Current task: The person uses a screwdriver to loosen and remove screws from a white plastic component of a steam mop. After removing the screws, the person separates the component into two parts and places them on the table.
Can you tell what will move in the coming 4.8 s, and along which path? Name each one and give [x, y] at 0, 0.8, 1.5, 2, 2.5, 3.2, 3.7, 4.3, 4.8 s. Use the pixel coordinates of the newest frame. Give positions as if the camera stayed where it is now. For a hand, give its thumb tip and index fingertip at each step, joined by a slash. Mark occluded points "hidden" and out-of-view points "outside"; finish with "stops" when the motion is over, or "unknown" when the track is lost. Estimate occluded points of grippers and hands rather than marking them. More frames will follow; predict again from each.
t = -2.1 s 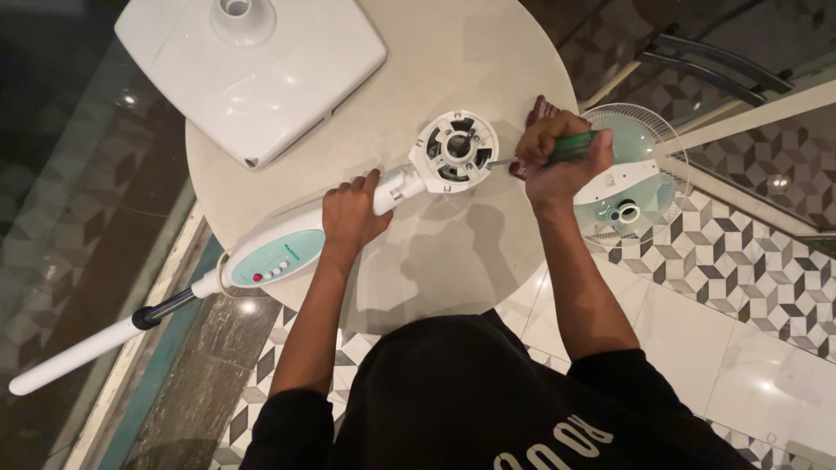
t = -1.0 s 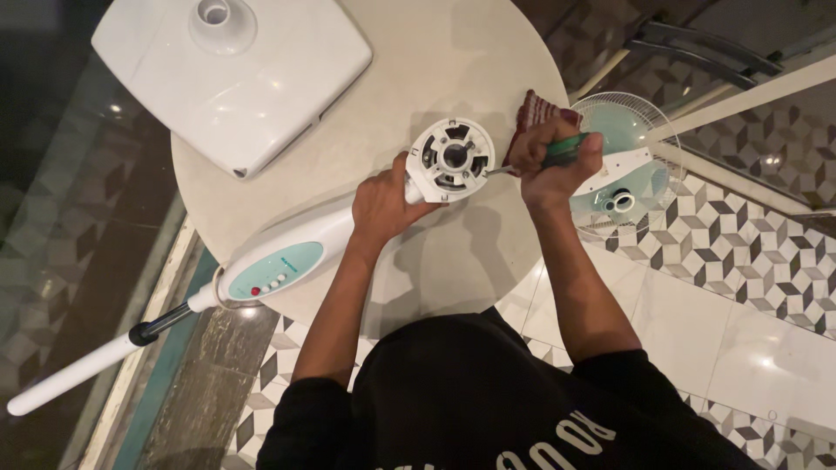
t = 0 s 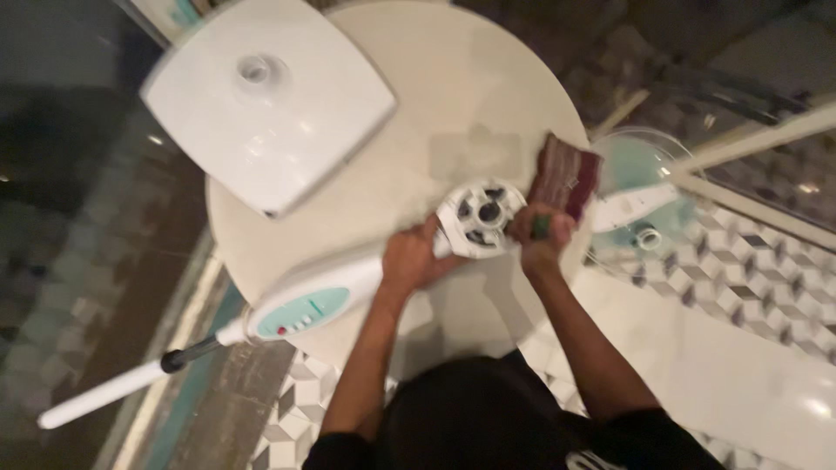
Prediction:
green-handled screwdriver: [533, 228] [556, 199] [562, 204] [542, 194] [557, 220] stops
round white plastic motor cover: [483, 217] [479, 213] [481, 214] [480, 212] [483, 216] [490, 242] [487, 235] [489, 223] [488, 217]
left hand: [464, 255]/[436, 207] [464, 255]/[432, 213] [465, 252]/[436, 208] [468, 252]/[436, 207] [469, 255]/[436, 209] [476, 265]/[442, 235] [468, 270]/[446, 234] [478, 259]/[434, 222] [485, 258]/[440, 219]
right hand: [544, 200]/[520, 211] [563, 167]/[548, 186] [557, 197]/[570, 187] [536, 197]/[545, 182] [537, 162]/[534, 156] [450, 244]/[452, 219] [433, 238]/[436, 222] [441, 236]/[440, 216] [425, 219]/[439, 213]

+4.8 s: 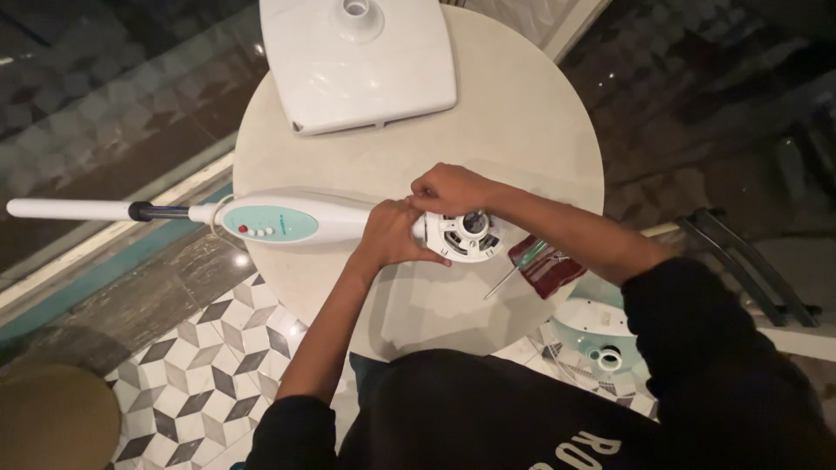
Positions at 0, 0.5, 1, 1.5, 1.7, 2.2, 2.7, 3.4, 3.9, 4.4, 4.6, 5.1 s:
white fan stand with teal control panel and motor: [270, 223] [269, 221] [253, 236] [258, 233] [259, 230] [261, 231] [263, 237] [253, 239] [258, 219] [263, 217] [260, 217] [256, 208]
round white plastic motor cover: [468, 231] [474, 234] [466, 173] [455, 177] [460, 181] [481, 160] [525, 174] [506, 243] [459, 259] [443, 256] stops
left hand: [444, 265]/[426, 211] [445, 260]/[428, 217] [429, 256]/[409, 203] [435, 245]/[413, 203] [436, 244]/[411, 200] [435, 246]/[411, 203] [440, 241]/[414, 201] [428, 202]/[398, 171] [423, 158]/[397, 148] [428, 143]/[390, 135] [424, 141]/[393, 131] [422, 193]/[411, 160]
right hand: [412, 201]/[428, 204] [411, 207]/[432, 211] [446, 111]/[448, 113] [435, 111]/[465, 137] [435, 109]/[463, 141] [480, 82]/[490, 122] [549, 103]/[543, 136] [543, 196]/[532, 213] [498, 229]/[485, 239] [486, 231]/[469, 242] [487, 236]/[471, 242] [494, 245]/[477, 252]

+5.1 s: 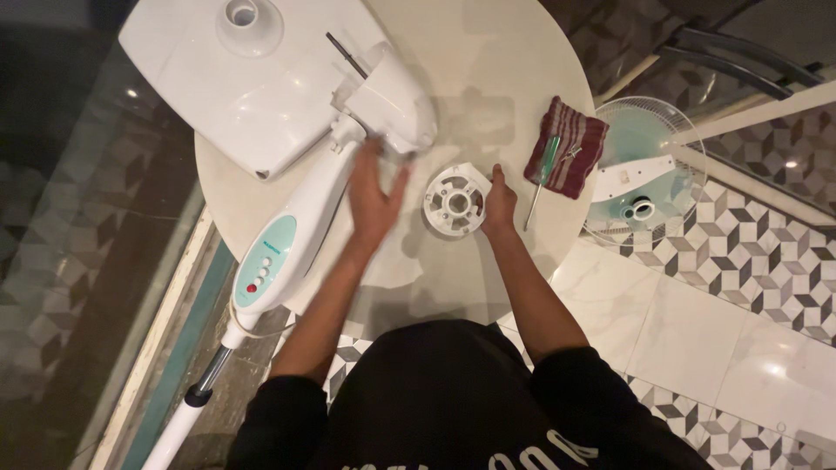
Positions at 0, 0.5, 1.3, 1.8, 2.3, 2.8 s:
round white plastic motor cover: [456, 201] [464, 198] [489, 179] [470, 187] stops
left hand: [406, 166]/[376, 138] [442, 191]/[441, 178] [434, 194]/[435, 182] [436, 228]/[436, 198] stops
right hand: [497, 166]/[483, 182] [507, 177]/[485, 183] [500, 201]/[503, 198] [473, 224]/[475, 211] [476, 226]/[471, 203] [473, 225]/[472, 202]

